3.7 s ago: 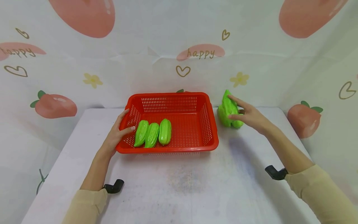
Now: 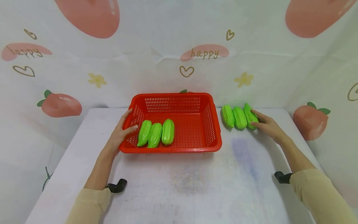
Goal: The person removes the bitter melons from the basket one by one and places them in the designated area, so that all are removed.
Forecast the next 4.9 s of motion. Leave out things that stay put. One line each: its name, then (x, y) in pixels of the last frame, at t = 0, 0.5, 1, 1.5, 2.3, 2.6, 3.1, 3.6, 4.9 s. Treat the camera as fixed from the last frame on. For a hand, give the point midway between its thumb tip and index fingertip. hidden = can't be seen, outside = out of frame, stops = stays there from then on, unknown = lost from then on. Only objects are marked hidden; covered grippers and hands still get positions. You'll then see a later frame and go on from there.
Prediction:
right hand: (251, 116) (256, 114) (256, 110) (247, 114) (232, 117) (226, 118) (215, 117) (205, 118) (184, 119)

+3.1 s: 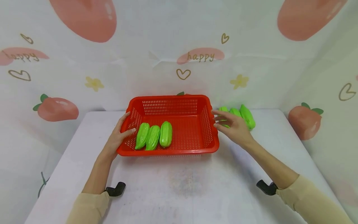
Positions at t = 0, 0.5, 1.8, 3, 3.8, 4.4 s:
right hand: (212, 119) (202, 119) (182, 121) (164, 125) (160, 129) (160, 131)

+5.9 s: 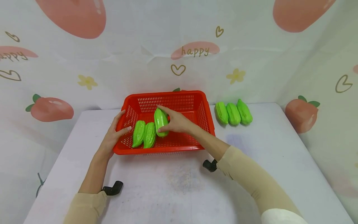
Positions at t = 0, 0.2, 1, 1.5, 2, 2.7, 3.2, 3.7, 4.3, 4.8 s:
green bitter melon: (161, 122) (162, 122) (171, 120) (179, 123) (188, 121) (198, 119) (207, 117) (215, 119) (225, 121) (233, 127)
right hand: (155, 118) (156, 117) (165, 116) (174, 119) (183, 116) (194, 114) (203, 112) (212, 114) (224, 117) (231, 123)

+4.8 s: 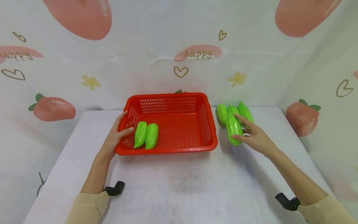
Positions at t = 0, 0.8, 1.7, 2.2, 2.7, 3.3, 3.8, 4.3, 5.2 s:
green bitter melon: (234, 129) (237, 140) (235, 142) (234, 141) (236, 142) stops
right hand: (233, 125) (236, 136) (234, 137) (233, 135) (235, 134) (240, 132) (238, 126) (229, 120) (206, 118)

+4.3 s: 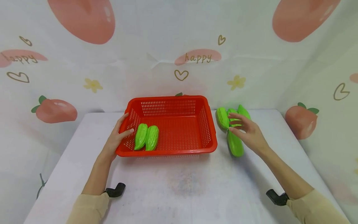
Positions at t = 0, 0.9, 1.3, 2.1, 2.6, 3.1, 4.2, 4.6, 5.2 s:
right hand: (228, 122) (206, 120) (195, 120) (173, 122) (163, 124) (156, 125) (149, 132) stops

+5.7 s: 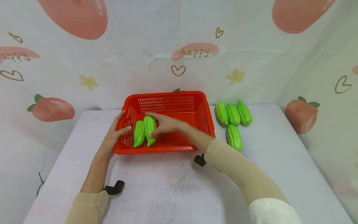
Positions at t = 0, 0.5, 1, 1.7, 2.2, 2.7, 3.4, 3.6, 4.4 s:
green bitter melon: (150, 130) (150, 126) (155, 125) (162, 122) (172, 118) (183, 115) (200, 113) (203, 113) (217, 118)
right hand: (144, 125) (144, 121) (148, 118) (156, 114) (167, 112) (180, 109) (197, 106) (201, 106) (216, 112)

